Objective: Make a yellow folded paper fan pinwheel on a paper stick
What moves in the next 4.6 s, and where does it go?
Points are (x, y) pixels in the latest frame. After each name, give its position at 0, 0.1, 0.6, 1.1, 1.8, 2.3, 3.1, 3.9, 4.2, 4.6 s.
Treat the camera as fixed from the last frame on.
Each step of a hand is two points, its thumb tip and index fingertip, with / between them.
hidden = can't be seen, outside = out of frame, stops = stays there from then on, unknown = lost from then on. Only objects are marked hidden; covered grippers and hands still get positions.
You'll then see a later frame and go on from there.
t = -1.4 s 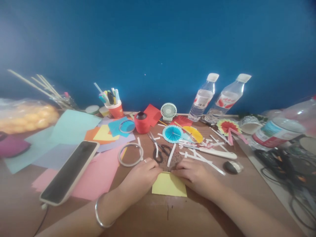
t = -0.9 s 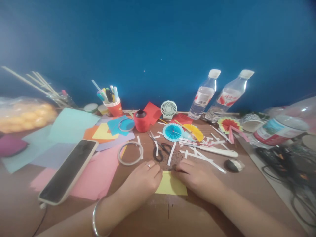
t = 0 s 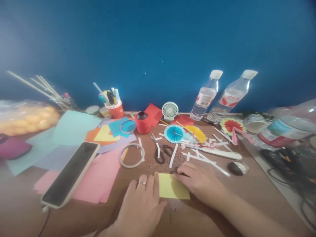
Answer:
left hand: (163, 199)/(159, 175) (163, 197)/(160, 175) (165, 198)/(172, 175) (166, 198)/(171, 175) (160, 176)/(157, 179) (158, 174)/(162, 177) (157, 189)/(164, 183) (152, 189)/(154, 190) (163, 181)/(161, 182) (161, 182)/(163, 185)
right hand: (181, 177)/(182, 181) (181, 177)/(182, 180) (186, 180)/(182, 182) (183, 178)/(184, 182) (181, 173)/(179, 175) (182, 176)/(181, 180) (181, 183)/(176, 183) (188, 177)/(185, 180) (181, 178)/(181, 183) (183, 182)/(183, 189)

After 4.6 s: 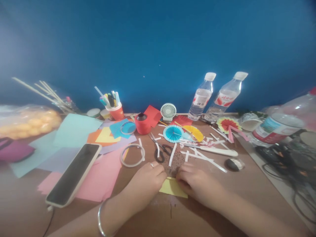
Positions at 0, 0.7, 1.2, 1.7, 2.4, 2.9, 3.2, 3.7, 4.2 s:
left hand: (161, 180)/(163, 183) (151, 185)/(154, 186) (162, 176)/(165, 178) (158, 186)/(162, 189) (165, 181)/(163, 186) (165, 179)/(169, 182) (159, 190)/(165, 191) (151, 185)/(156, 190) (166, 183)/(169, 185)
right hand: (182, 179)/(183, 186) (191, 187)/(194, 191) (183, 178)/(182, 184) (182, 184)/(185, 192) (192, 182)/(193, 188) (185, 176)/(184, 183) (188, 183)/(186, 188) (192, 183)/(195, 189) (192, 184)/(188, 183)

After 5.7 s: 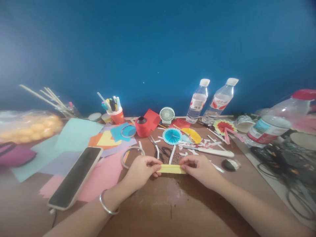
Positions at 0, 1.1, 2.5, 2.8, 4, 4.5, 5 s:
yellow paper sheet: (171, 169) (174, 180) (173, 180) (170, 181) (175, 174) (170, 181) (169, 180)
left hand: (161, 166)/(162, 165) (158, 186)/(164, 186) (158, 182)/(162, 188) (158, 191)/(164, 192) (172, 171)/(173, 171) (172, 175)/(172, 173) (167, 170)/(170, 166)
right hand: (184, 167)/(180, 168) (184, 182)/(184, 187) (186, 183)/(185, 189) (183, 184)/(184, 186) (176, 167)/(172, 168) (172, 172)/(171, 176) (173, 167)/(174, 173)

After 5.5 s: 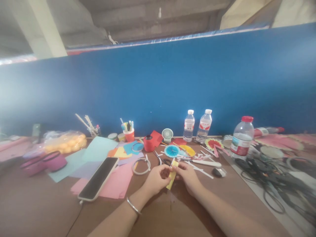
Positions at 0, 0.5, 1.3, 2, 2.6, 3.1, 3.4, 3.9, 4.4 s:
yellow paper sheet: (172, 175) (174, 175) (175, 179) (179, 190) stops
thin white tape roll: (141, 166) (141, 166) (141, 166) (154, 164) (166, 162) (165, 162) (165, 161) (168, 166) (165, 174)
right hand: (175, 166)/(173, 168) (176, 164)/(176, 160) (177, 165)/(175, 163) (176, 174)/(173, 175) (175, 169)/(172, 162) (176, 168)/(174, 166) (175, 168)/(175, 168) (176, 167)/(176, 169) (176, 142)/(177, 145)

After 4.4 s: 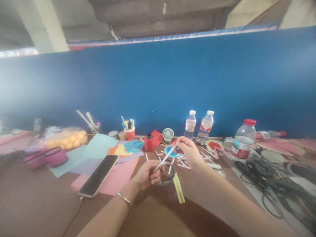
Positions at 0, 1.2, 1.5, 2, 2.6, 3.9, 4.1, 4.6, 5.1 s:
thin white tape roll: (165, 174) (158, 164) (158, 163) (151, 161) (139, 162) stops
strip of white tape: (167, 157) (164, 162) (164, 163) (167, 161) (205, 174) (204, 199) (198, 199) (198, 204) (192, 200)
left hand: (159, 164)/(164, 172) (158, 167)/(158, 173) (157, 166)/(158, 172) (147, 155)/(148, 162) (170, 185)/(174, 185) (183, 218)/(179, 195) (183, 217)/(180, 196) (182, 218)/(179, 201) (181, 223)/(179, 203)
right hand: (177, 143)/(178, 146) (165, 162)/(158, 155) (163, 165)/(159, 160) (169, 158)/(167, 163) (193, 149)/(193, 150) (181, 176)/(180, 176) (177, 178)/(177, 179) (173, 180)/(177, 181) (174, 188)/(175, 190)

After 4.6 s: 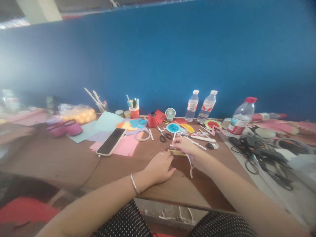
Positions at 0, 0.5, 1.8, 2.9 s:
yellow paper sheet: (177, 153) (175, 153) (170, 158) hidden
strip of white tape: (190, 161) (185, 158) (184, 165) (183, 161)
left hand: (176, 169)/(175, 159) (175, 172)/(175, 161) (167, 169)/(174, 163) unknown
right hand: (171, 145)/(174, 147) (172, 150)/(172, 152) (172, 155)/(172, 157) (173, 153)/(172, 154)

